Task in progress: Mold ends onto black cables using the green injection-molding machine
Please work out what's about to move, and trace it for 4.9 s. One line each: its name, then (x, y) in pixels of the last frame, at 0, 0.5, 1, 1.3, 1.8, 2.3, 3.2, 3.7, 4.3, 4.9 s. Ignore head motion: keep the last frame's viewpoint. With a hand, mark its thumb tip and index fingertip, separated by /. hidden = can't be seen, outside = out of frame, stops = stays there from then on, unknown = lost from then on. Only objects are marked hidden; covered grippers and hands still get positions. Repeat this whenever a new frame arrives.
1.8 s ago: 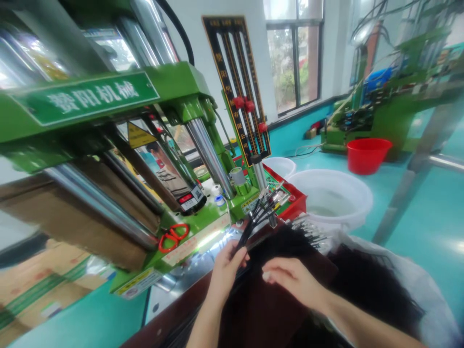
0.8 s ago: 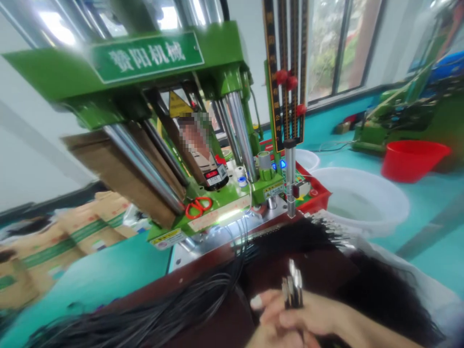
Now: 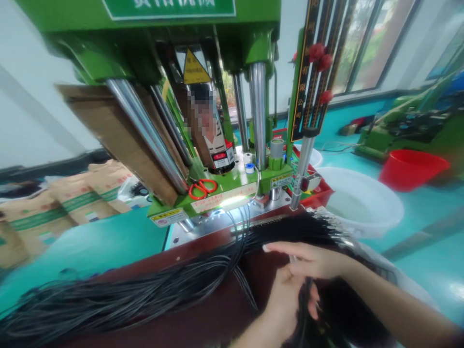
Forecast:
bunch of black cables with metal plugs: (304, 295) (278, 278) (273, 282) (281, 280) (287, 282) (287, 285) (282, 290) (281, 290) (277, 292) (277, 295)
metal fixture bar: hidden (256, 225) (267, 225) (283, 228) (288, 233) (286, 238) (279, 240) (276, 241) (278, 245) (278, 248)
left hand: (302, 260)/(314, 283) (280, 249)/(278, 256) (276, 248)/(274, 255) (292, 253)/(286, 257) (299, 260)/(295, 265) (295, 253)/(290, 266) (286, 249)/(276, 257) (288, 251)/(276, 259) (275, 245)/(271, 257) (274, 246)/(268, 258)
right hand: (289, 266)/(268, 248) (282, 217)/(275, 220) (290, 227)/(288, 230) (299, 249)/(301, 252) (300, 249)/(292, 241) (302, 248)/(293, 243) (300, 252)/(290, 245) (298, 260)/(288, 246) (298, 254)/(288, 248) (297, 259)/(287, 249)

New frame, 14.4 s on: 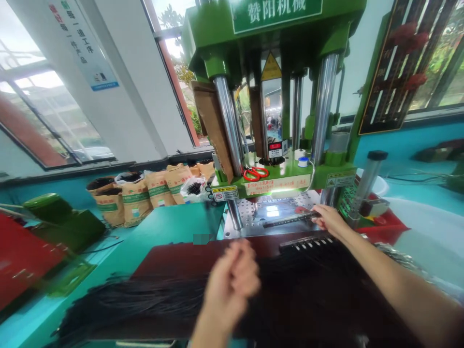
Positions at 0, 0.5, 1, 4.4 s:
bunch of black cables with metal plugs: (310, 261) (310, 261) (310, 261) (287, 233)
bunch of black cables with molded ends: (236, 280) (219, 253) (213, 244) (203, 233)
metal fixture bar: (290, 220) (296, 230) (288, 234) (288, 234)
right hand: (312, 207)/(311, 210) (328, 229)/(320, 226) (334, 234)/(322, 235) (284, 202)/(282, 199)

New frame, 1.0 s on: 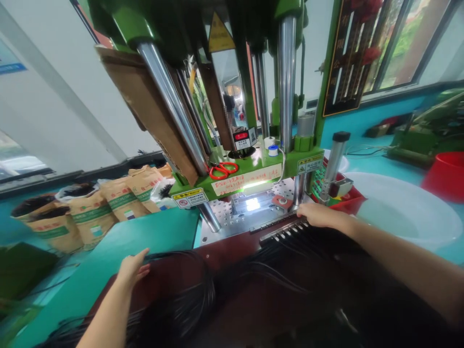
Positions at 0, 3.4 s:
bunch of black cables with metal plugs: (290, 249) (267, 223)
bunch of black cables with molded ends: (185, 257) (170, 249)
left hand: (154, 245)/(144, 251) (249, 201)/(246, 200)
right hand: (309, 217)/(299, 220) (260, 193)/(259, 190)

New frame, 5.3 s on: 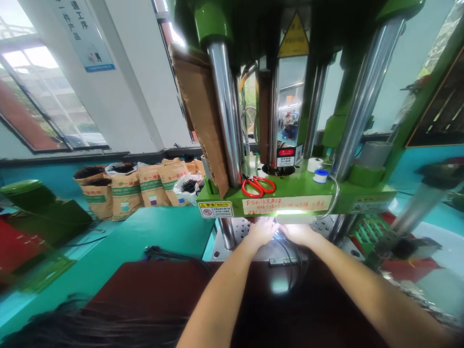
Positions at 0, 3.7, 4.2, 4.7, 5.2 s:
bunch of black cables with metal plugs: (289, 253) (298, 271) stops

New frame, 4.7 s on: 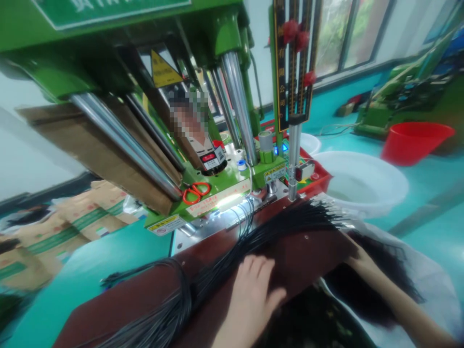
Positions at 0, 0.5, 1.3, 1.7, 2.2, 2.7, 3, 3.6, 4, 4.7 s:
bunch of black cables with metal plugs: hidden hidden (299, 226) (298, 225) (331, 240) (348, 249) (349, 247) (346, 241) (344, 254) (349, 218)
left hand: (278, 291)/(275, 264) (279, 227)/(278, 227) (288, 237)/(288, 246) (292, 233)/(292, 240) (319, 319)/(317, 318) (286, 234)/(290, 231) (288, 230)/(292, 231) (298, 270)/(294, 266) (328, 333)/(338, 287) (356, 213)/(353, 222)
right hand: (338, 249)/(333, 236) (370, 249)/(365, 238) (315, 217)/(301, 213) (315, 206)/(313, 199) (311, 230)/(299, 233) (347, 224)/(333, 222) (347, 225)/(333, 229) (361, 213)/(341, 204) (331, 245)/(314, 250) (359, 206)/(352, 213)

